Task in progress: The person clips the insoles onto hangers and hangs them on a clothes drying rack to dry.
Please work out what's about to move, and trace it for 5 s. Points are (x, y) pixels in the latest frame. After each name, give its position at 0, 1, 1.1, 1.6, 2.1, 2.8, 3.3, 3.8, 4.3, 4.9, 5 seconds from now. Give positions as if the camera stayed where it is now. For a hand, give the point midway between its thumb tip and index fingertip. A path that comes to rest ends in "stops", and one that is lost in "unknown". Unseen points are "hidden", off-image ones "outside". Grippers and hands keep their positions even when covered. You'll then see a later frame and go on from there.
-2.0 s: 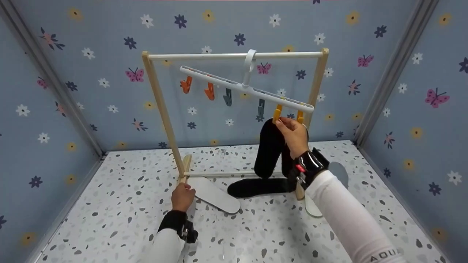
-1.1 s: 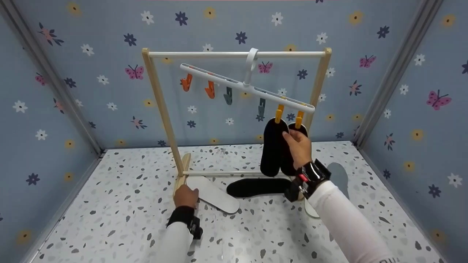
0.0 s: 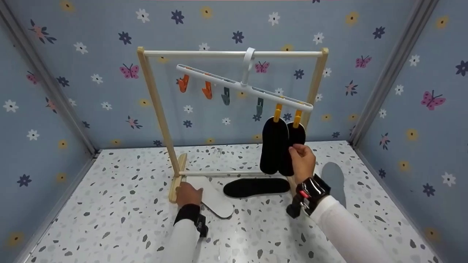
white insole: (210, 197) (210, 198) (210, 197) (206, 199) (211, 199) (222, 196) (225, 194) (230, 196) (229, 198) stops
left hand: (189, 184) (188, 187) (186, 188) (182, 190) (190, 181) (205, 175) (210, 174) (215, 176) stops
right hand: (286, 143) (289, 137) (287, 137) (278, 133) (268, 126) (261, 114) (256, 110) (255, 106) (257, 102) stops

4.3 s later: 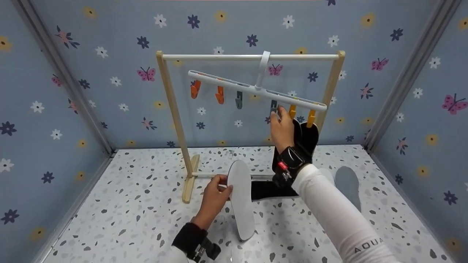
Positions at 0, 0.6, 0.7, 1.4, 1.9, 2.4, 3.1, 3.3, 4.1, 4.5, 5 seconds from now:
white insole: (242, 199) (244, 201) (245, 201) (249, 202) (253, 198) (257, 192) (259, 187) (260, 186) (260, 184) (261, 181) (264, 174)
left hand: (227, 179) (229, 180) (230, 180) (235, 181) (239, 178) (243, 172) (246, 165) (246, 164) (247, 161) (249, 158) (252, 152)

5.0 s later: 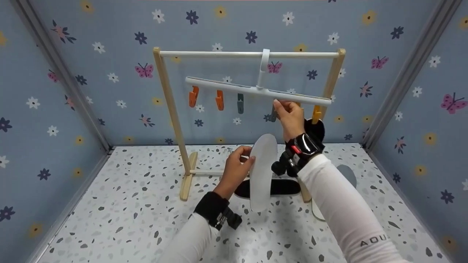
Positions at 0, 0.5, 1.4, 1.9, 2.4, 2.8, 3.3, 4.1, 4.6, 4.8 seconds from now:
white insole: (262, 172) (264, 169) (268, 163) (268, 160) (268, 159) (268, 159) (266, 156) (266, 153) stops
left hand: (250, 150) (252, 147) (255, 140) (255, 137) (256, 135) (257, 135) (253, 137) (252, 140) stops
right hand: (270, 99) (271, 99) (271, 99) (273, 99) (274, 99) (275, 100) (272, 101) (274, 112) (280, 136) (282, 144)

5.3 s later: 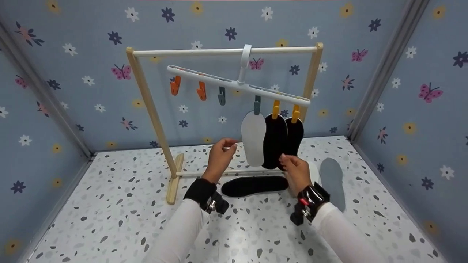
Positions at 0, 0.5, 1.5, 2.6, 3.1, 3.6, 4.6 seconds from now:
gray insole: (332, 183) (332, 183) (332, 183) (332, 181) (335, 175) (338, 170) (343, 179)
left hand: (232, 140) (214, 144) (179, 130) (168, 81) (172, 72) (176, 69) (179, 76)
right hand: (276, 153) (305, 164) (336, 188) (337, 193) unknown

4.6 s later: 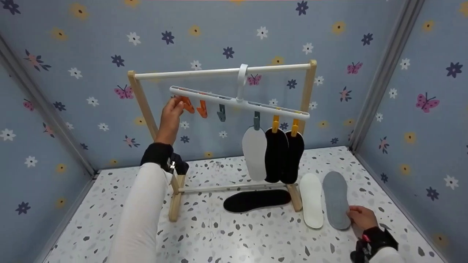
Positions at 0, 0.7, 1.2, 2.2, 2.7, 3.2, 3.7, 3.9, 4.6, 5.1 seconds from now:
gray insole: (336, 200) (333, 197) (323, 196) (296, 207) (263, 207) (238, 202) (220, 189) (213, 187) (203, 177) (202, 174)
left hand: (178, 95) (175, 96) (174, 99) (176, 106) stops
right hand: (342, 207) (335, 205) (326, 206) (301, 221) (272, 220) (250, 214) (233, 202) (226, 198) (216, 191) (214, 187)

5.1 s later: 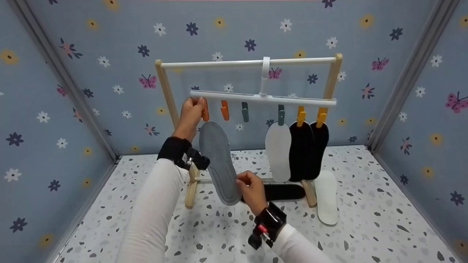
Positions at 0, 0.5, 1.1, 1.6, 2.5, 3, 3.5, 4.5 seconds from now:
gray insole: (219, 163) (218, 161) (217, 158) (217, 158) (218, 153) (216, 150) (216, 144) (214, 135)
left hand: (198, 95) (198, 96) (198, 97) (199, 98) (199, 101) (198, 100) (200, 102) (198, 106)
right hand: (231, 176) (230, 175) (229, 172) (228, 172) (231, 174) (239, 179) (245, 185) (250, 190)

